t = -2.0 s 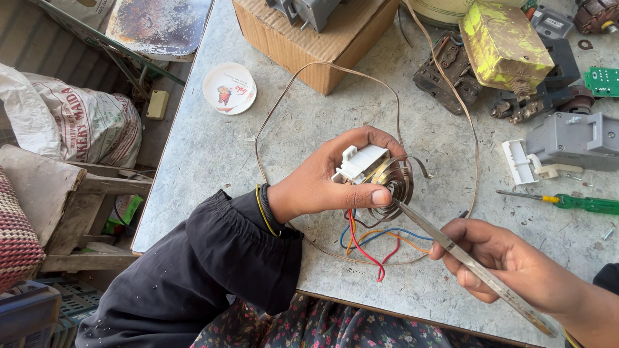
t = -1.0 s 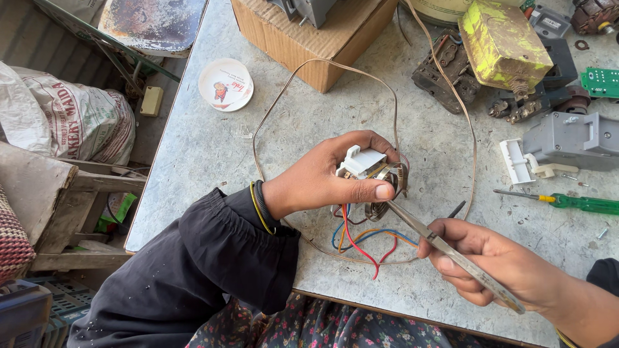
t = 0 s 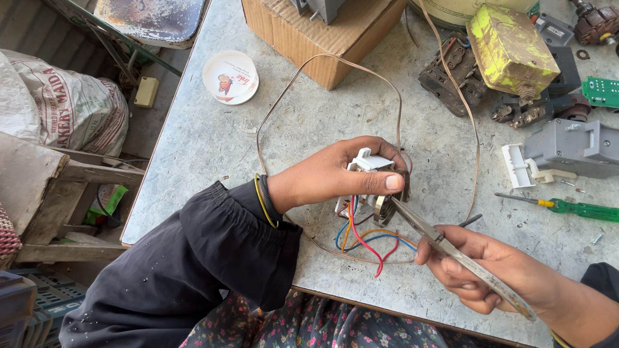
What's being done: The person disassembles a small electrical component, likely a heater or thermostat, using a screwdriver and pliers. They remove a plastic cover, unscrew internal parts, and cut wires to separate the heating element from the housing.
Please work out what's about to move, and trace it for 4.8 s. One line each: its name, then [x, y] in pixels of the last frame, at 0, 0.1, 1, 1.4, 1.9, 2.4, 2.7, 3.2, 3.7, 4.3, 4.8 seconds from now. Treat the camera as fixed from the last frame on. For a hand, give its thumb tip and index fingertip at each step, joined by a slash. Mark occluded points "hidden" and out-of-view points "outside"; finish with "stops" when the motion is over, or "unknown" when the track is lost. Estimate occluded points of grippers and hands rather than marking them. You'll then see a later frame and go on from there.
white plastic timer mechanism: [368, 172] [369, 169] [378, 163] [382, 157] [376, 168] [383, 173] [382, 176] [378, 176] [376, 179] [383, 174] [371, 168]
metal needle-nose pliers: [450, 250] [451, 246] [460, 224] [467, 200] [448, 257] [460, 263] [466, 260] [457, 263] [460, 263] [457, 256] [458, 253]
coiled metal spiral spring: [391, 193] [394, 191] [411, 162] [421, 160] [416, 183] [421, 195] [423, 199] [407, 201] [407, 203] [416, 198] [399, 234]
red wire: [366, 245] [368, 243] [407, 231] [415, 240] [382, 253] [385, 264] [387, 265] [358, 256] [360, 261] [372, 264] [360, 240]
blue wire: [366, 240] [368, 241] [389, 223] [405, 228] [389, 251] [395, 257] [397, 255] [374, 255] [367, 258] [370, 262] [352, 243]
left hand: [395, 185]/[402, 173] [394, 179]/[403, 162] [394, 157]/[390, 139] [396, 165]/[403, 134] [400, 187]/[409, 153] [405, 212]/[415, 161] [401, 218]/[417, 163] [395, 187]/[414, 166] [401, 199]/[415, 171] [410, 202]/[412, 164] [390, 151]/[398, 152]
right hand: [451, 261]/[424, 261] [456, 259]/[426, 256] [457, 242]/[420, 223] [463, 236]/[430, 215] [542, 269]/[415, 241] [490, 314]/[421, 260] [497, 303]/[423, 255] [488, 277]/[415, 257] [473, 255]/[414, 253] [455, 280]/[431, 255] [445, 262]/[445, 226]

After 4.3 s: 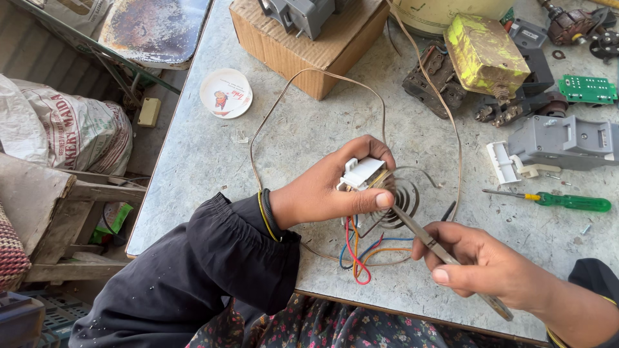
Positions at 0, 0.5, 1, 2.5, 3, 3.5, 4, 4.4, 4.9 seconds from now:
white plastic timer mechanism: [364, 178] [353, 173] [347, 157] [350, 157] [353, 159] [351, 157] stops
metal needle-nose pliers: [440, 252] [438, 248] [448, 194] [481, 179] stops
coiled metal spiral spring: [399, 200] [387, 235] [414, 148] [596, 109] outside outside outside [518, 162] [502, 163]
red wire: [358, 263] [347, 241] [352, 240] [358, 232] [359, 232] [355, 230] [353, 229] stops
blue wire: [356, 261] [339, 245] [362, 241] [370, 245] [373, 243] [373, 240] [374, 242] stops
left hand: [389, 202]/[391, 168] [368, 156]/[379, 157] [371, 164]/[375, 143] [375, 152]/[376, 136] [378, 155]/[379, 138] [375, 154]/[377, 137] [372, 153]/[375, 137] [371, 152]/[373, 137] [370, 152]/[369, 139]
right hand: [442, 277]/[420, 254] [431, 260]/[429, 225] [449, 220]/[442, 195] [615, 138]/outside outside outside outside [522, 166]/[518, 153] [512, 179]/[517, 165]

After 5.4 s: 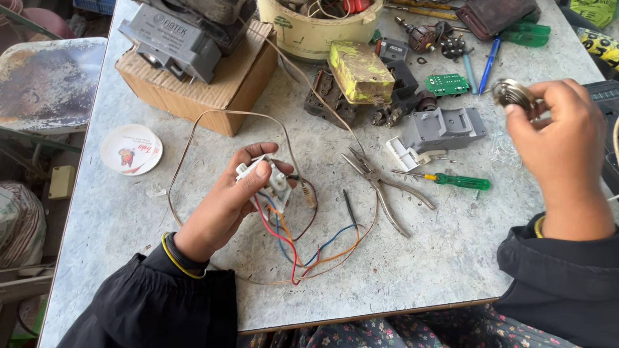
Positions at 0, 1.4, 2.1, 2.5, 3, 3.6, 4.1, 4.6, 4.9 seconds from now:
white plastic timer mechanism: [266, 181] [266, 211] [279, 194] [284, 195] [281, 195] [272, 190] [277, 189] [288, 195] [293, 203]
metal needle-nose pliers: [379, 182] [368, 194] [380, 187] [392, 198] [370, 236] [382, 213] [361, 246] [346, 250] [346, 253]
small brass plate: hidden [269, 192] [288, 192] [293, 192] [291, 188] [281, 183] [277, 192] [290, 197] [297, 207]
red wire: [286, 242] [256, 272] [305, 265] [307, 267] [326, 252] [326, 239] [329, 238] [318, 271] [308, 277]
blue wire: [309, 261] [261, 276] [285, 278] [287, 276] [299, 275] [298, 259] [296, 254] [305, 257] [305, 262]
left hand: [265, 166]/[275, 148] [231, 177]/[289, 180] [269, 207]/[287, 163] [275, 211]/[293, 168] [291, 239]/[289, 166] [296, 229]/[266, 164] [298, 223]/[265, 166] [306, 231]/[284, 174] [306, 234]/[294, 181]
right hand: [512, 109]/[523, 105] [390, 205]/[383, 180] [398, 197]/[391, 182] [407, 208]/[377, 211] [410, 259]/[369, 250] [391, 230]/[348, 214] [371, 263]/[367, 242] [361, 267]/[350, 253] [357, 273]/[345, 258]

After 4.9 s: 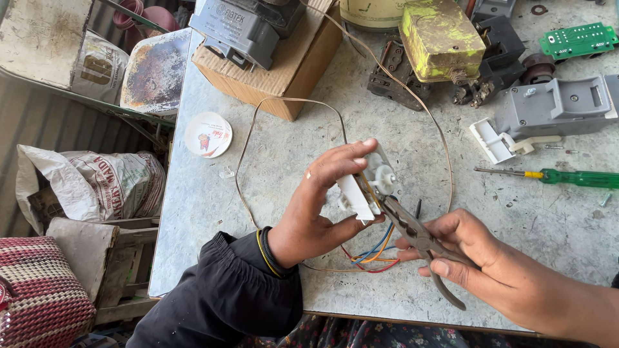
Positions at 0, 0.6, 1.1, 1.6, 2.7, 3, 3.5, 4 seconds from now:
white plastic timer mechanism: [363, 188] [367, 196] [358, 191] [328, 156] [336, 154] [335, 155] [353, 187] [387, 213]
metal needle-nose pliers: [426, 244] [427, 250] [432, 237] [462, 217] outside outside [492, 209] [432, 198]
small brass plate: [368, 189] [370, 202] [389, 173] [425, 174] hidden hidden hidden hidden
red wire: [377, 270] [397, 259] [408, 250] [388, 226] [394, 225] [393, 225] [370, 260] [379, 283]
blue wire: [374, 252] [374, 259] [376, 254] [351, 245] [361, 252] [360, 252] [351, 262] [380, 261]
left hand: [378, 220]/[364, 165] [389, 235]/[365, 173] [379, 224]/[364, 159] [330, 182]/[319, 121] [340, 170]/[333, 126] [341, 171]/[334, 125] [327, 183]/[365, 139] [371, 240]/[401, 164]
right hand: [439, 265]/[425, 246] [438, 276]/[422, 248] [452, 257]/[421, 241] [465, 253]/[457, 216] outside outside [524, 216]/[500, 194] [435, 233]/[433, 209]

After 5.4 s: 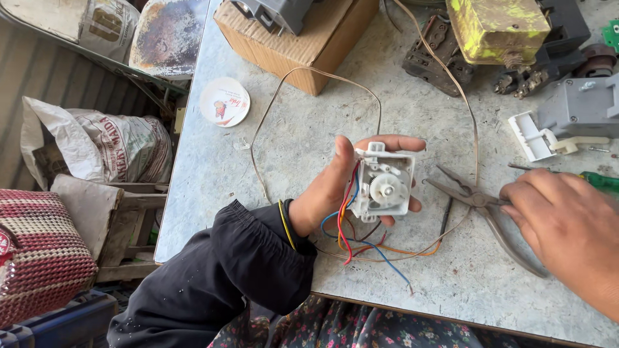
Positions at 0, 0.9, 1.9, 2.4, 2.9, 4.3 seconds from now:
white plastic timer mechanism: [384, 183] [397, 157] [389, 159] [395, 173] [399, 183] [360, 140]
metal needle-nose pliers: [482, 204] [529, 205] [465, 246] [459, 242] [453, 249] [497, 209]
small white contact block with copper prongs: hidden hidden [405, 170] [410, 185] [402, 195] [443, 166]
red wire: [341, 229] [439, 232] [428, 225] [435, 231] [449, 215] [511, 168]
blue wire: [362, 242] [402, 245] [414, 239] [419, 244] [415, 242] [490, 148]
left hand: [333, 139]/[418, 148] [393, 171]/[401, 120] [392, 186]/[378, 132] [395, 196]/[381, 156] [391, 211]/[402, 177] [387, 165]/[349, 83]
right hand: [508, 211]/[509, 197] [537, 225]/[518, 225] [501, 248]/[457, 264] [492, 246]/[449, 257] [461, 270]/[440, 254] [491, 242]/[486, 235]

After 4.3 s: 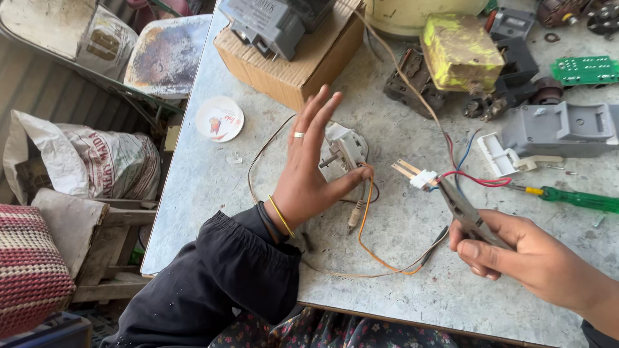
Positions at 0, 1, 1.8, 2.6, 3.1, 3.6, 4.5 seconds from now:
white plastic timer mechanism: [344, 149] [369, 150] stops
metal needle-nose pliers: [469, 218] [466, 229] [473, 236] [450, 229] [456, 217] [463, 223] [478, 217]
small white contact block with copper prongs: [421, 178] [402, 195] [403, 191] [436, 213] [421, 204] [426, 209] [357, 134]
red wire: [481, 181] [475, 191] [465, 188] [525, 202] [500, 196] [502, 199] [437, 167]
blue wire: [462, 162] [465, 197] [457, 198] [464, 165] [464, 165] [464, 165] hidden
left hand: [369, 173]/[335, 97] [397, 205]/[411, 191] [391, 197]/[407, 185] [422, 223]/[424, 215] [413, 214]/[418, 203] [417, 229]/[419, 224] [347, 144]/[352, 138]
right hand: [465, 248]/[460, 243] [466, 255]/[470, 221] [479, 273]/[483, 225] [435, 279]/[460, 214] [465, 246]/[447, 212] [470, 249]/[458, 222] [479, 245]/[462, 214]

